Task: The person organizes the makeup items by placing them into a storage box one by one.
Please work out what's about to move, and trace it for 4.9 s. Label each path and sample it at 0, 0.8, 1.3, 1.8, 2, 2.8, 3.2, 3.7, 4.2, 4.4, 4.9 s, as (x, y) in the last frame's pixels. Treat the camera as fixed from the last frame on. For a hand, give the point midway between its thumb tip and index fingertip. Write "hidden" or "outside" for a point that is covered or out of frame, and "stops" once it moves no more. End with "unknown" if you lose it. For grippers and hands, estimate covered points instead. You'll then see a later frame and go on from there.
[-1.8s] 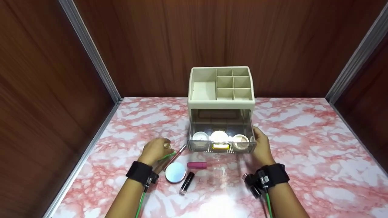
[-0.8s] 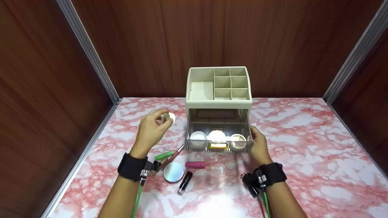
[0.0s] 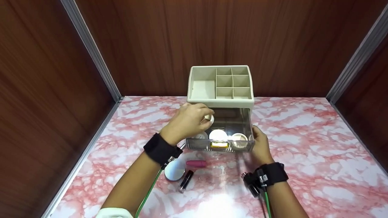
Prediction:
small round cream concealer pot: (209, 119) hidden hidden hidden hidden (186, 118) stops
left hand: (216, 116) (207, 122) (206, 122) (208, 123) (208, 122) (192, 119) (191, 131) (192, 145) (189, 150) (191, 150) (191, 143)
right hand: (246, 128) (246, 128) (246, 128) (245, 127) (244, 127) (252, 122) (263, 120) (254, 145) (252, 151) (254, 150) (254, 141)

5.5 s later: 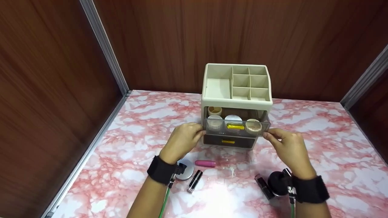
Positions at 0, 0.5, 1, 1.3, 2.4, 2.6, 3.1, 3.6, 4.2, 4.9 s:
clear middle drawer with gold handle: hidden (231, 130) (231, 130) (231, 130) (231, 130) (231, 130) (231, 130) (231, 129) (232, 133) (232, 139)
left hand: (207, 132) (207, 124) (208, 123) (210, 121) (209, 120) (205, 116) (205, 120) stops
right hand: (267, 132) (266, 126) (264, 128) (264, 126) (261, 124) (259, 126) (237, 129) (236, 128) (236, 137) (236, 149)

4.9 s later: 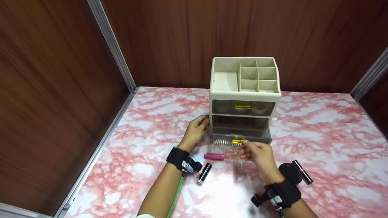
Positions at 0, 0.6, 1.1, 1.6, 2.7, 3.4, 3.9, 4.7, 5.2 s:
round jar with black lid: (290, 173) (290, 173) (290, 173) (290, 173) (286, 173) (285, 172) (291, 145) (257, 133) (253, 140)
right hand: (245, 141) (245, 149) (246, 153) (246, 154) (284, 169) (283, 170) (285, 143) (253, 129) (248, 136)

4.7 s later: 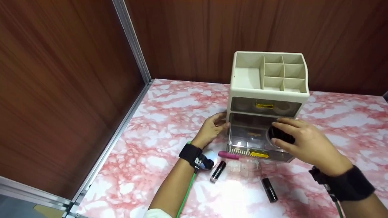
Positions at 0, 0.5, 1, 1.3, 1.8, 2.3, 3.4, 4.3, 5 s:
round jar with black lid: (281, 136) (274, 141) stops
round silver compact: (209, 160) (209, 160) (209, 160) (209, 160) (209, 160) (209, 160) (209, 160) (209, 160) (197, 133)
left hand: (233, 117) (233, 116) (233, 116) (233, 116) (232, 116) (232, 116) (232, 116) (214, 156) (215, 151)
right hand: (275, 130) (268, 137) (267, 140) (267, 138) (269, 139) (279, 130) (295, 119) stops

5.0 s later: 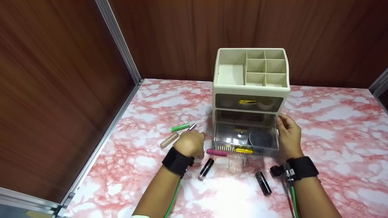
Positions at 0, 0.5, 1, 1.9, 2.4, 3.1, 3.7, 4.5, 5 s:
round silver compact: (185, 132) (176, 113) (172, 110) (183, 118) (188, 123) (184, 113) (221, 117) (234, 131) (235, 134)
left hand: (202, 148) (183, 110) (176, 104) (188, 111) (193, 115) (189, 105) (228, 113) (240, 128) (240, 134)

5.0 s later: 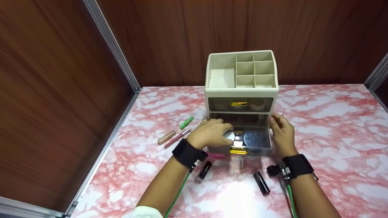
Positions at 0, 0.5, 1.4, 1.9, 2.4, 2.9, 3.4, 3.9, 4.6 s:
clear middle drawer with gold handle: (239, 136) (239, 136) (239, 136) (239, 136) (239, 136) (239, 135) (239, 134) (239, 130) (240, 124)
round silver compact: (227, 136) (227, 137) (225, 139) (219, 136) stops
left hand: (235, 136) (235, 137) (232, 134) (216, 125) (209, 149) (210, 150) (211, 148) (212, 140) (212, 128)
right hand: (272, 113) (271, 114) (271, 113) (276, 113) (273, 143) (273, 155) (272, 153) (270, 144) (269, 129)

